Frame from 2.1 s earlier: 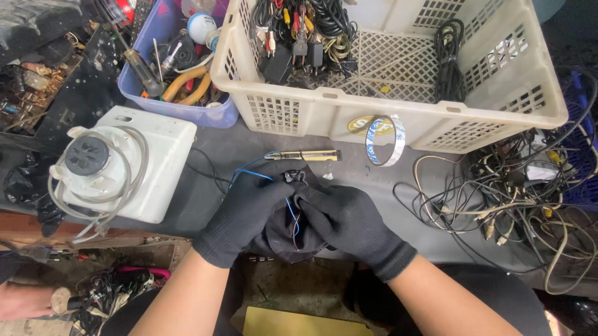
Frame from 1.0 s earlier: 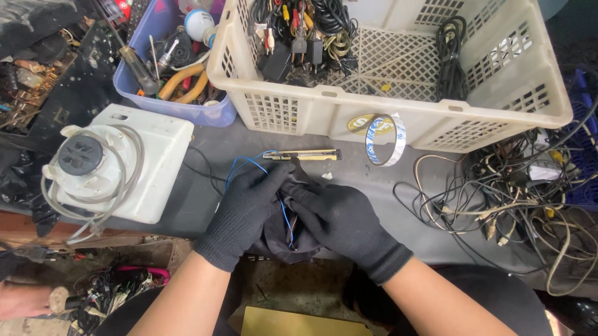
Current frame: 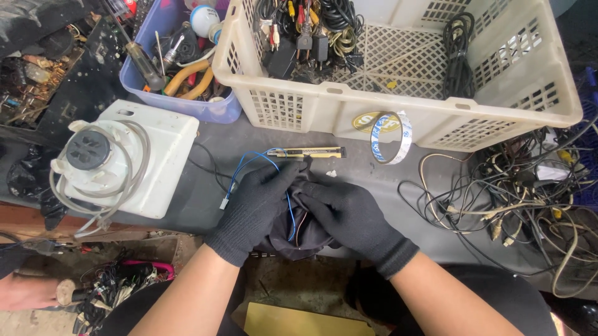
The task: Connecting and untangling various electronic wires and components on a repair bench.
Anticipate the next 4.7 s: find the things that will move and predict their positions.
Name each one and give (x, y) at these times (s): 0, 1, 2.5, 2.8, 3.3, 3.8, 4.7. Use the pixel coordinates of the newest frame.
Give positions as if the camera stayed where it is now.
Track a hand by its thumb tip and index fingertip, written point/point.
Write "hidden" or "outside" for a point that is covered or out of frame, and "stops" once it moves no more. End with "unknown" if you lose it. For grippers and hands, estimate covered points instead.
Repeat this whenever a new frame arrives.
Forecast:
black cloth: (299, 226) (310, 205) (313, 208) (311, 209) (310, 215) (319, 206) (314, 208)
small switch with blue and brown wires: (291, 189) (282, 164) (287, 177) (282, 173) (272, 168) (278, 165) (307, 173)
left hand: (301, 151)/(299, 161) (303, 157)/(300, 154) (310, 169)/(312, 165) (302, 164)/(303, 158) (298, 159)/(299, 151) (269, 133)/(281, 142) (311, 160)/(316, 173)
right hand: (302, 193)/(290, 178) (349, 160)/(320, 161) (322, 179)/(311, 162) (298, 167)/(282, 161) (296, 160)/(284, 158) (319, 131)/(312, 133) (338, 152)/(333, 157)

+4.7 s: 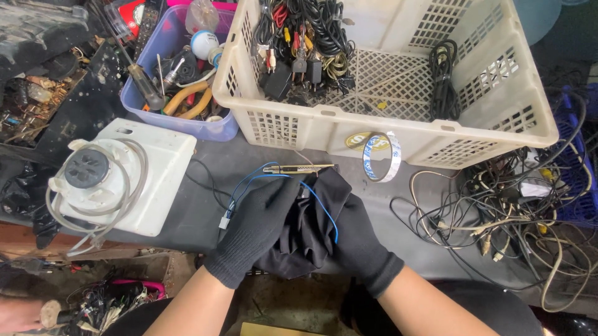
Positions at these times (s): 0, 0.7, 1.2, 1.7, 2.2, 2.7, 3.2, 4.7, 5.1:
small switch with blue and brown wires: (303, 189) (305, 185) (302, 185) (298, 187) (302, 198) (305, 200) (305, 205) (301, 200) (301, 199)
left hand: (306, 177)/(311, 190) (298, 195)/(309, 189) (304, 186)/(304, 178) (299, 187)/(301, 189) (307, 197)/(301, 201) (307, 196)/(302, 211) (309, 195)/(305, 210) (304, 188)/(299, 202) (305, 190)/(303, 199)
right hand: (332, 169)/(327, 173) (316, 181)/(313, 193) (318, 187)/(318, 201) (319, 178)/(319, 189) (309, 200)/(318, 222) (317, 198)/(318, 215) (312, 206)/(316, 218) (313, 198)/(314, 213) (309, 194)/(312, 214)

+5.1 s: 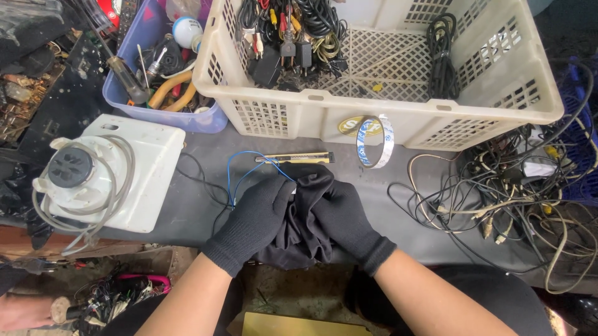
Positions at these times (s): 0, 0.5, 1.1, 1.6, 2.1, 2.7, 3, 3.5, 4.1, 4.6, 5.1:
black cloth: (303, 219) (307, 222) (309, 218) (305, 219) (306, 220) (308, 223) (308, 219) (303, 221) (281, 218) (282, 218) (275, 240)
small switch with blue and brown wires: (292, 189) (299, 189) (291, 192) (289, 191) (292, 189) (299, 195) (298, 192) (300, 188) (229, 152) (183, 158) (251, 162)
left hand: (295, 179)/(294, 189) (291, 181)/(295, 191) (295, 180)/(291, 197) (293, 173)/(288, 198) (296, 180)/(293, 185) (296, 174)/(300, 185) (291, 170)/(298, 194) (292, 169)/(296, 190) (212, 162)/(230, 167) (146, 148)/(177, 166) (240, 163)/(244, 174)
right hand: (300, 183)/(304, 203) (309, 179)/(308, 198) (298, 190)/(295, 192) (297, 192)/(298, 200) (306, 177)/(303, 191) (302, 189)/(307, 194) (312, 188)/(310, 185) (306, 189)/(301, 174) (312, 187)/(303, 150) (309, 188)/(316, 169) (352, 210)/(367, 215)

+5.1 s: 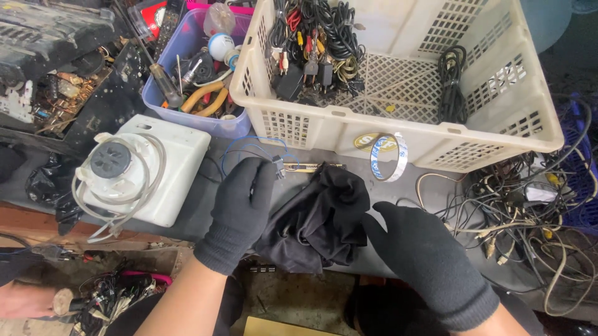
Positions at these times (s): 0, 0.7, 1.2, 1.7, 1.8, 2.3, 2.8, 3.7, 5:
small switch with blue and brown wires: (277, 167) (337, 199) (333, 212) (337, 211) (338, 211) (327, 229) (331, 207) (321, 190) (318, 189)
left hand: (268, 167)/(269, 178) (331, 227)/(334, 183) (318, 206)/(313, 200) (321, 208)/(313, 212) (318, 206)/(309, 214) (313, 218)/(305, 219) (287, 199)/(294, 200) (321, 184)/(325, 199) (323, 194)/(319, 215)
right hand: (365, 219)/(378, 225) (338, 198)/(322, 171) (339, 196)/(325, 190) (342, 192)/(325, 188) (340, 193)/(324, 189) (323, 245)/(321, 236) (338, 206)/(329, 217) (316, 209)/(318, 225) (321, 205)/(314, 224)

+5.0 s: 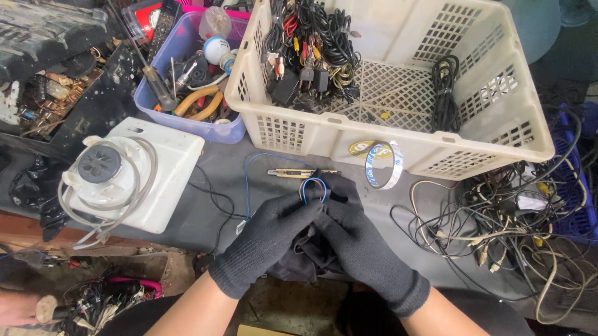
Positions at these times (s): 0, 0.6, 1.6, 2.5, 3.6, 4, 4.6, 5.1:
small switch with blue and brown wires: (314, 196) (314, 202) (319, 203) (319, 208) (319, 220) (313, 233) (319, 237) (316, 237)
left hand: (319, 201)/(314, 222) (309, 194)/(312, 169) (305, 210)/(318, 191) (310, 215)/(315, 205) (318, 212)/(326, 200) (320, 207)/(314, 218) (313, 217)/(308, 216) (315, 236)/(297, 230)
right hand: (317, 212)/(309, 231) (323, 208)/(316, 227) (332, 207)/(317, 199) (334, 205)/(322, 210) (325, 210)/(303, 207) (316, 217)/(298, 230) (317, 219)/(306, 244) (313, 227)/(307, 246)

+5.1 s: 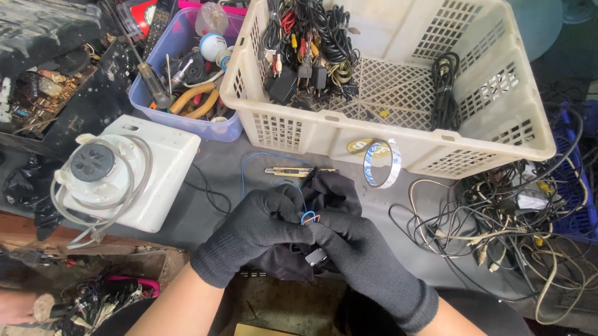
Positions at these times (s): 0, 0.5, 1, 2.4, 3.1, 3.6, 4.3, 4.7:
small switch with blue and brown wires: (313, 237) (316, 222) (317, 223) (318, 223) (308, 228) (318, 228) (341, 218) (329, 218)
left hand: (312, 236)/(293, 230) (316, 221)/(317, 212) (254, 169)/(271, 179) (314, 210)/(316, 208) (301, 216)/(295, 231) (317, 212)/(316, 212) (315, 229)/(301, 238) (302, 220)/(305, 219)
right hand: (310, 227)/(304, 246) (317, 218)/(310, 224) (315, 218)/(316, 238) (314, 225)/(304, 232) (311, 230)/(298, 231) (313, 227)/(318, 245) (341, 203)/(334, 226) (329, 207)/(320, 215)

